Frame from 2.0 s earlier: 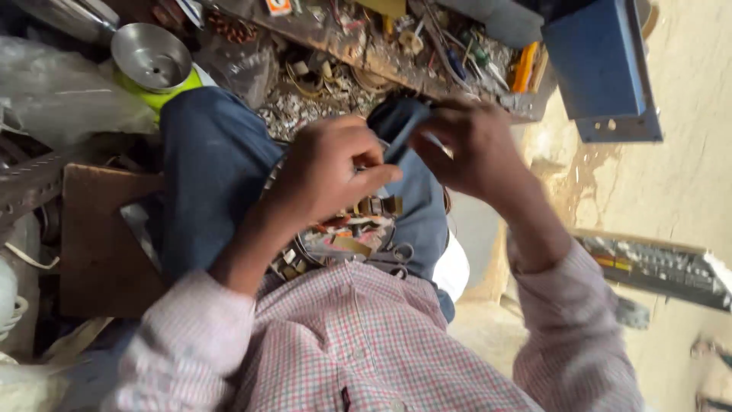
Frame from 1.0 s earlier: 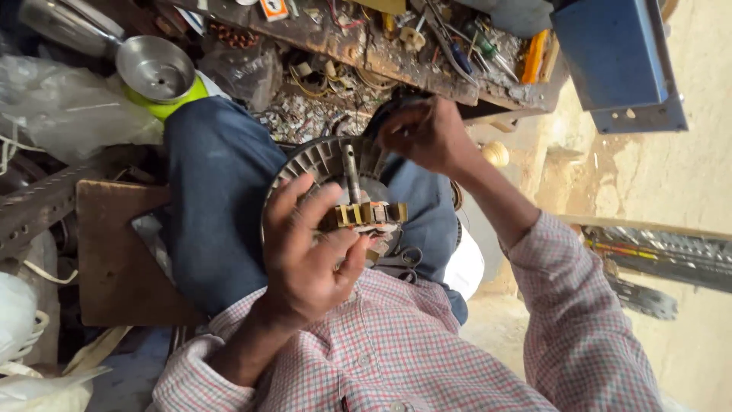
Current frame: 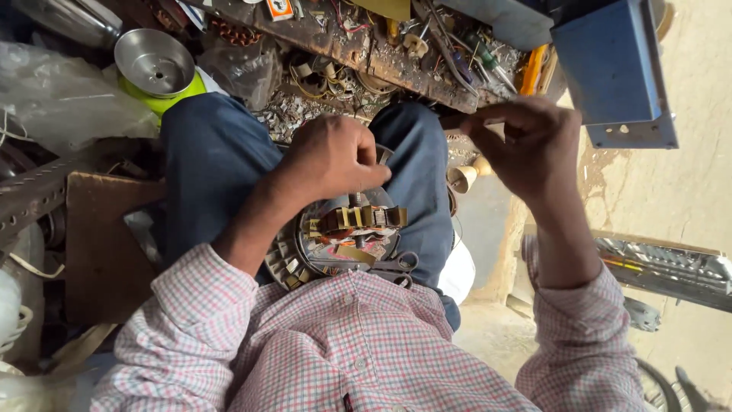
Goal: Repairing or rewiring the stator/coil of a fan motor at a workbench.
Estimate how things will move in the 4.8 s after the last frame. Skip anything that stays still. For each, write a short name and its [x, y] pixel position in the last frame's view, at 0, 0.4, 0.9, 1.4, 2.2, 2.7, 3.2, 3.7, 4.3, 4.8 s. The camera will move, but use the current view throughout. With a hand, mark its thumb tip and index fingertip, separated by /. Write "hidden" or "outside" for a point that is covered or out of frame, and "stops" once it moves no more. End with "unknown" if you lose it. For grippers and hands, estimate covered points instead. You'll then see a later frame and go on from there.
thin copper winding wire: [457, 128] [401, 281] [386, 163] [368, 182] [441, 94] [394, 141] [366, 178] [415, 179] [412, 202] [403, 137]
left hand: [379, 173]/[355, 173] [368, 187]/[363, 182] [376, 230]/[360, 230] [369, 260]/[364, 254] [385, 201]/[376, 179] [385, 200]/[369, 191] [371, 257]/[366, 251] [397, 222]/[377, 213] [387, 174]/[374, 166] [393, 190]/[383, 185]
right hand: [473, 122]/[473, 118] [415, 289]/[397, 273] [399, 170]/[391, 164] [377, 188]/[371, 187] [443, 95]/[446, 93] [397, 150]/[395, 148] [376, 184]/[388, 184] [425, 188]/[425, 182] [435, 212]/[417, 198] [410, 147]/[404, 144]

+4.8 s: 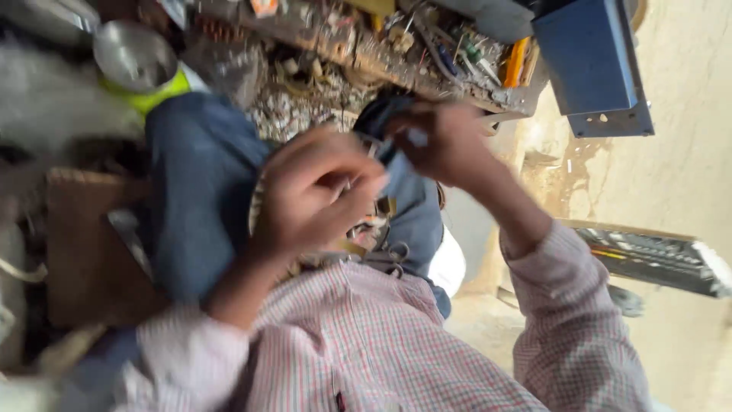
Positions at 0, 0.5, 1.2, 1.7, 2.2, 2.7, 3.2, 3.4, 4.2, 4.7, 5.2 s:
fan motor stator with shaft: [364, 217] [364, 217] [364, 217] [364, 217] [363, 193] [372, 187] [371, 207] [370, 211] [364, 209] stops
thin copper winding wire: [389, 130] [366, 150] [398, 120] [361, 144] hidden hidden hidden hidden [359, 188] [384, 147] [382, 273]
left hand: [380, 181]/[370, 176] [367, 235]/[360, 224] [390, 175]/[374, 172] [352, 237]/[343, 223] [365, 213]/[350, 163] [371, 209]/[372, 190] [366, 225]/[368, 204] [364, 225]/[366, 207] [339, 232]/[338, 222] [377, 171]/[363, 166] [375, 244]/[392, 231]
right hand: [397, 141]/[390, 138] [372, 148]/[363, 144] [410, 139]/[404, 138] [367, 151]/[367, 148] [390, 211]/[397, 189] [389, 202]/[393, 189] [386, 208]/[390, 201] [384, 213]/[389, 201] [364, 189]/[351, 191] [389, 145]/[390, 139] [397, 295]/[389, 275]

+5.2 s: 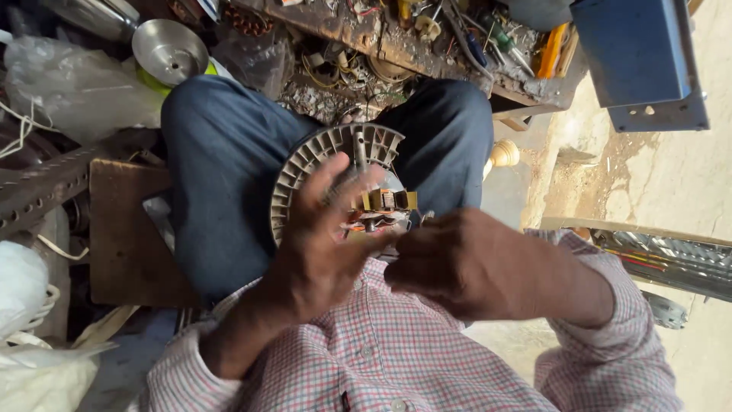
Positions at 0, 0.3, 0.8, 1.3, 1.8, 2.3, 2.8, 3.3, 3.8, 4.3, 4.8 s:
thin copper winding wire: [387, 272] [382, 151] [368, 196] [381, 264] [383, 281] [409, 203] [413, 126] [387, 132] [373, 162] [375, 237] [384, 276]
left hand: [381, 242]/[399, 229] [367, 225]/[356, 211] [374, 253]/[364, 243] [384, 217]/[394, 210] [388, 174]/[382, 168] [397, 166]/[377, 152] [397, 139]/[383, 131] [350, 211]/[344, 204] [367, 241]/[366, 230] [392, 245]/[411, 248] [393, 167]/[383, 157]
right hand: [401, 296]/[394, 275] [387, 157]/[386, 150] [393, 200]/[381, 203] [405, 285]/[386, 271] [415, 284]/[429, 284] [430, 214]/[418, 211] [423, 141]/[420, 139] [391, 142]/[385, 137] [385, 171]/[375, 169] [390, 255]/[378, 251] [412, 271]/[403, 263]

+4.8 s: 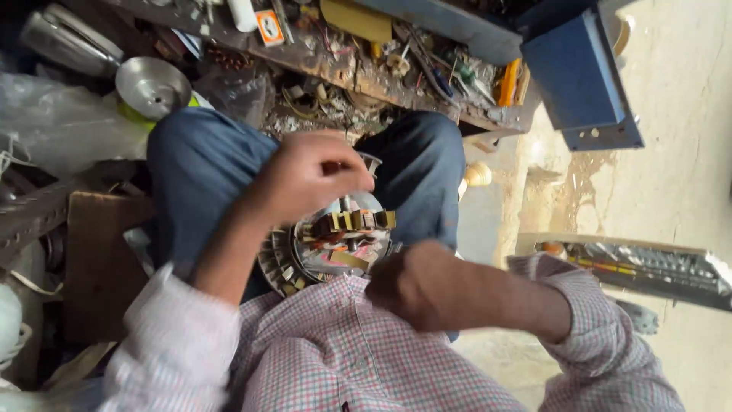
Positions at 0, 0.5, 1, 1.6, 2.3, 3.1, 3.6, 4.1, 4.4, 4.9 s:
thin copper winding wire: [368, 290] [400, 186] [387, 150] [382, 149] [410, 167] [367, 311] [391, 222] [401, 147] [375, 258] [371, 312]
left hand: [373, 188]/[363, 180] [362, 197]/[357, 189] [380, 193]/[363, 190] [375, 195]/[360, 189] [379, 176]/[364, 170] [368, 201]/[361, 196] [373, 189]/[359, 179] [378, 171]/[368, 166] [368, 252]/[375, 241] [372, 185]/[371, 179]
right hand: [395, 284]/[386, 277] [409, 188]/[405, 184] [397, 151]/[393, 150] [395, 154]/[388, 146] [419, 174]/[409, 166] [400, 303]/[388, 296] [419, 237]/[398, 229] [406, 159]/[404, 154] [400, 281]/[376, 264] [405, 295]/[412, 297]

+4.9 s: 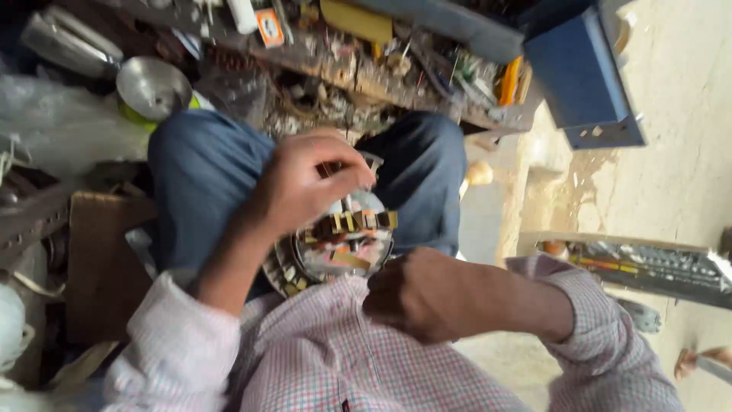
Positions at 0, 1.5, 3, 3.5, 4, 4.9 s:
thin copper winding wire: [365, 307] [367, 153] [383, 240] [408, 126] [353, 167] [391, 208]
left hand: [365, 179]/[363, 173] [342, 228]/[335, 227] [361, 190]/[354, 181] [374, 156]/[357, 155] [350, 243]/[341, 243] [363, 204]/[356, 188]
right hand: [399, 290]/[407, 291] [374, 161]/[368, 153] [406, 258]/[389, 258] [411, 127]/[410, 122] [360, 170]/[358, 167] [414, 223]/[407, 219]

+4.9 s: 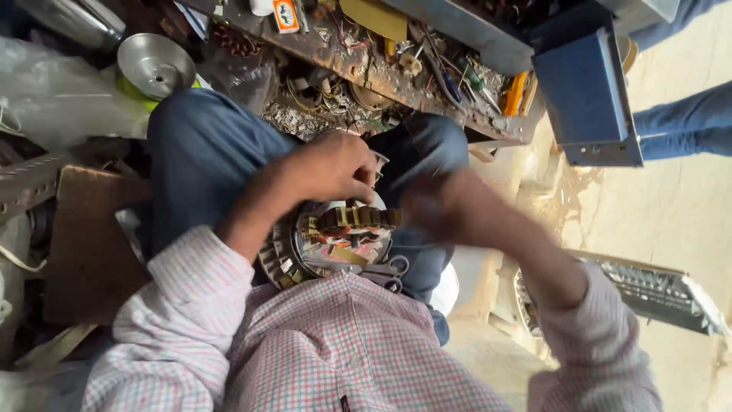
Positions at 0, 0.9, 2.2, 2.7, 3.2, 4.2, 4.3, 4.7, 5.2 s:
fan motor stator with shaft: [352, 217] [352, 217] [352, 217] [352, 217] [352, 217] [374, 220] [359, 213] stops
thin copper winding wire: [400, 206] [377, 170] [384, 273] [442, 114] [381, 122] hidden hidden hidden [398, 254]
left hand: [372, 200]/[366, 184] [375, 271]/[367, 265] [364, 209]/[356, 205] [381, 261]/[368, 251] [372, 245]/[367, 236] [361, 224]/[368, 211] [342, 182]/[343, 170] [396, 181]/[371, 177] [390, 260]/[388, 253]
right hand: [422, 223]/[416, 218] [380, 188]/[376, 176] [397, 290]/[392, 276] [450, 116]/[450, 111] [390, 112]/[385, 112] [365, 194]/[351, 194] [380, 191]/[370, 190] [457, 162]/[435, 159] [405, 276]/[401, 259]

